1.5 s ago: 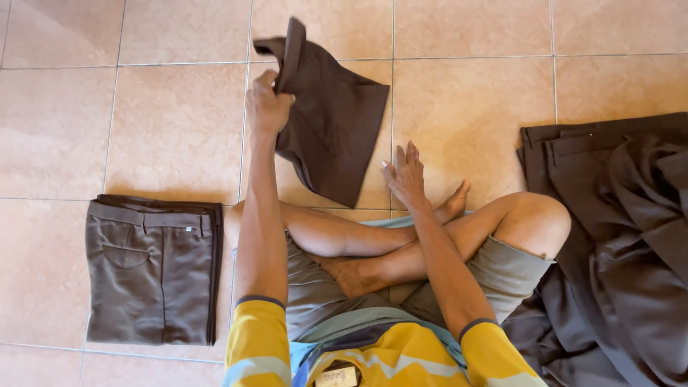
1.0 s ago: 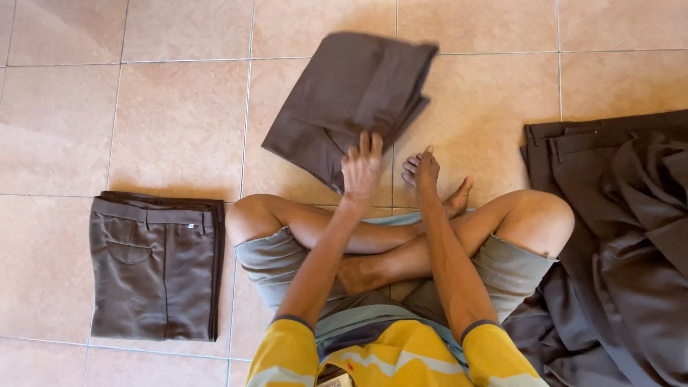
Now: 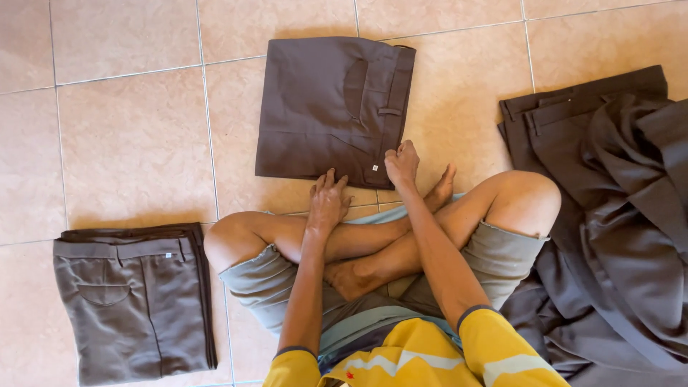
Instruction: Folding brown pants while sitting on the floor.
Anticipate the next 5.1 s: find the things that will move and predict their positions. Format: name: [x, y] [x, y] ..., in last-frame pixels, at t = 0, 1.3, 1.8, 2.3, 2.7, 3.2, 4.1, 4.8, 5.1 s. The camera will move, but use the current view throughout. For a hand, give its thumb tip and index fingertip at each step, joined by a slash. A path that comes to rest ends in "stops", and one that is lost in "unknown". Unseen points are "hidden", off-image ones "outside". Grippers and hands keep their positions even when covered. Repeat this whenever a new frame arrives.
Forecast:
folded brown pants: [333, 112] [356, 123] [355, 121] [352, 126] [331, 120] [310, 124] [312, 122] [318, 117] [318, 117]
left hand: [349, 200]/[346, 178] [324, 186]/[322, 194] [267, 131]/[264, 135] [287, 144]/[259, 149] [280, 169]/[257, 149] [309, 167]/[268, 140] [319, 172]/[275, 142] [314, 167]/[284, 145] [294, 151]/[271, 132]
right hand: [392, 150]/[399, 153] [374, 209]/[364, 174] [371, 227]/[353, 217] [369, 232]/[359, 224] [353, 220]/[348, 217] [368, 151]/[388, 152] [352, 144]/[364, 120] [371, 146]/[392, 119] [327, 204]/[318, 174]

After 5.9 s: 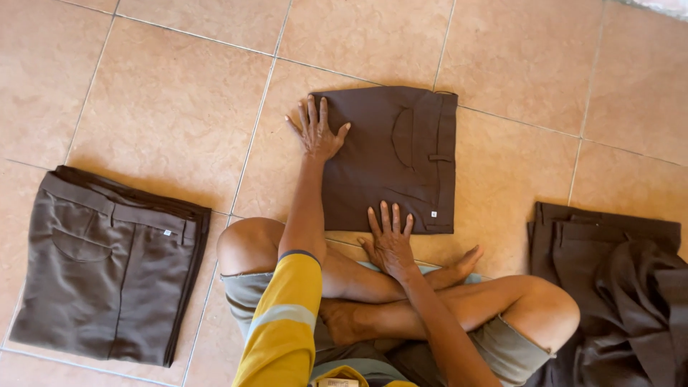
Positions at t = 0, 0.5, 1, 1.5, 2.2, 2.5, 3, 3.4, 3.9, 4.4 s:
folded brown pants: [387, 159] [387, 159] [382, 160] [377, 169] [380, 170] [383, 167] [392, 172] [394, 166] [395, 169] [389, 169]
left hand: [348, 128]/[324, 99] [347, 213]/[328, 177] [339, 213]/[325, 181] [332, 206]/[316, 181] [352, 208]/[326, 171] [352, 207]/[330, 171] [364, 212]/[343, 172] [330, 175]/[301, 163] [349, 186]/[328, 157] [356, 196]/[339, 168]
right hand: [360, 241]/[369, 210] [365, 236]/[370, 205] [438, 207]/[449, 202] [427, 217]/[449, 206] [404, 212]/[423, 191] [426, 208]/[445, 209] [415, 206]/[438, 188] [436, 200]/[461, 202] [426, 197]/[448, 184] [428, 196]/[454, 188]

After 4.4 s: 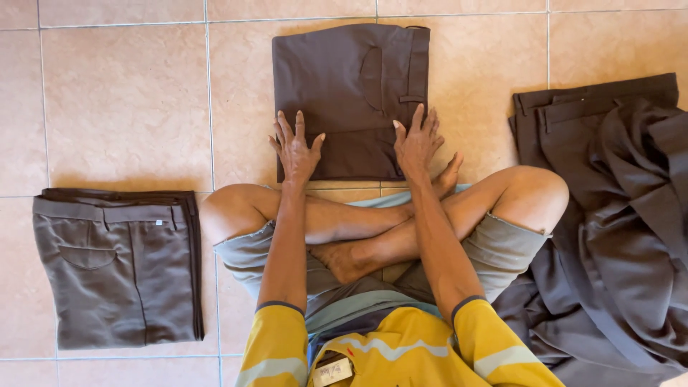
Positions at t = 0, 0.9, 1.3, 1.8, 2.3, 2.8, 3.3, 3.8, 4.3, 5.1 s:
left hand: [323, 137]/[300, 113] [302, 130]/[284, 126] [315, 132]/[283, 127] [316, 128]/[283, 128] [317, 130]/[283, 126] [316, 130]/[283, 128] [317, 129]/[284, 127] [316, 132]/[293, 121] [312, 130]/[283, 134] [308, 131]/[293, 131]
right hand: [396, 121]/[420, 105] [401, 123]/[432, 115] [398, 122]/[436, 116] [400, 120]/[435, 118] [398, 123]/[430, 122] [400, 121]/[431, 122] [400, 121]/[431, 124] [398, 124]/[430, 124] [400, 122]/[432, 124] [408, 116]/[428, 116]

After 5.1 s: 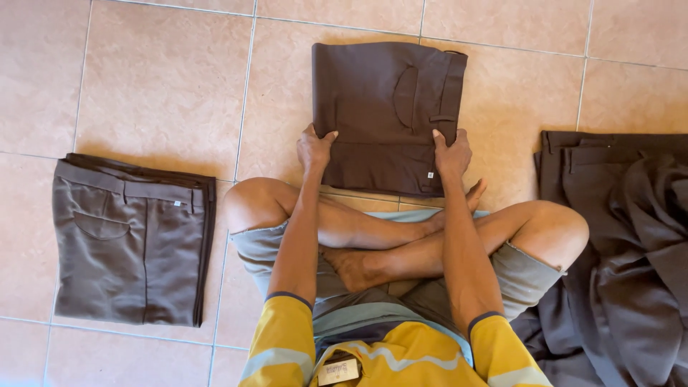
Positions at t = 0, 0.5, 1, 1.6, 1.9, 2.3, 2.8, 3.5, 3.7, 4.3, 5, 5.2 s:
folded brown pants: [387, 118] [362, 109] [229, 122] [97, 251] [148, 243] [164, 238] [155, 243] [151, 238] stops
left hand: [336, 134]/[321, 132] [307, 132]/[296, 131] [152, 192]/[145, 196] [40, 345]/[41, 351] [137, 312]/[147, 321] [154, 307]/[171, 312] [135, 310]/[145, 318] [172, 257]/[131, 288] [173, 257]/[133, 287] [177, 232]/[130, 257] [475, 124]/[439, 66] [619, 149]/[623, 72]
right hand: [434, 133]/[453, 135] [418, 108]/[431, 106] [277, 87]/[288, 79] [71, 196]/[70, 181] [154, 198]/[153, 179] [200, 192]/[197, 182] [178, 195]/[176, 184] [166, 219]/[159, 187] [171, 219]/[162, 187] [201, 146]/[205, 106] [572, 144]/[645, 120] [684, 196]/outside

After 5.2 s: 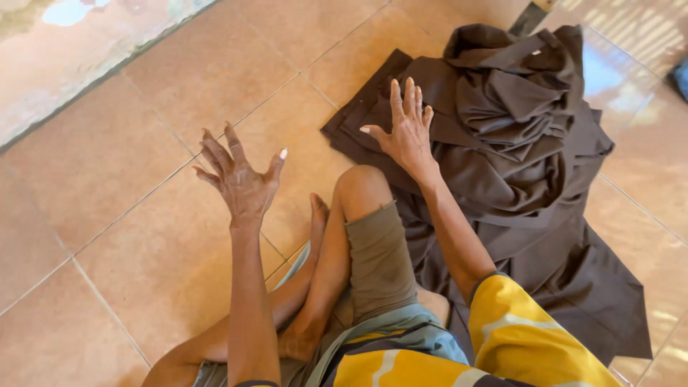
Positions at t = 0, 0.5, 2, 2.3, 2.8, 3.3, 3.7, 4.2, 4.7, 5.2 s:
brown pants with red inner label: [514, 81] [514, 81] [407, 113] [336, 110] [213, 180] [200, 237] [208, 240] [208, 254] [197, 259] [196, 254]
left hand: [285, 154]/[228, 126] [444, 94]/[413, 42] [364, 121]/[366, 96] [305, 137]/[308, 113] [143, 209]/[131, 187] [175, 218]/[136, 211] [232, 276]/[224, 266] [212, 250]/[205, 247] [196, 262]/[175, 261] [232, 253]/[221, 244]
right hand: [362, 131]/[395, 83] [488, 108]/[568, 71] [420, 177]/[452, 160] [396, 167]/[420, 111] [268, 229]/[253, 208] [274, 243]/[287, 215] [254, 260]/[252, 231] [257, 236]/[263, 224] [233, 241]/[227, 235] [244, 244]/[226, 246]

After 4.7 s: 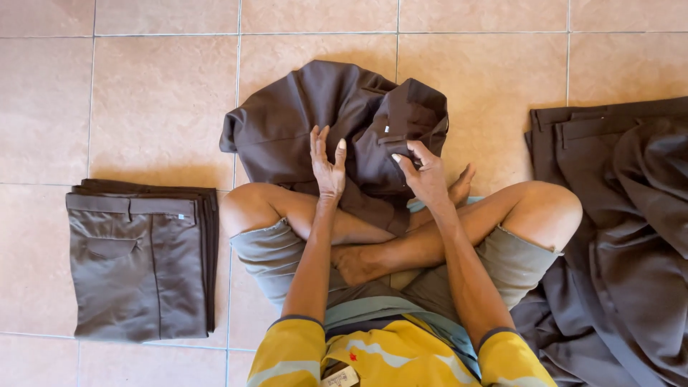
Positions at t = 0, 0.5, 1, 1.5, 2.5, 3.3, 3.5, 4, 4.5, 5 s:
brown pants with red inner label: [339, 138] [341, 132] [326, 131] [328, 131] [343, 130] [357, 137] [370, 112] [358, 98] [383, 92] [375, 90]
left hand: [344, 143]/[328, 127] [385, 166]/[383, 150] [290, 138]/[296, 146] [292, 129]/[298, 137] [379, 140]/[374, 127] [430, 123]/[418, 122] [314, 74]/[307, 78] [245, 135]/[231, 145] [241, 143]/[233, 151] [238, 144]/[229, 153]
right hand: [393, 157]/[395, 148] [398, 167]/[384, 155] [384, 206]/[397, 191] [386, 202]/[387, 201] [406, 159]/[420, 152] [336, 165]/[327, 150] [394, 164]/[381, 160] [405, 159]/[407, 125] [476, 150]/[480, 146] [384, 107]/[380, 77]

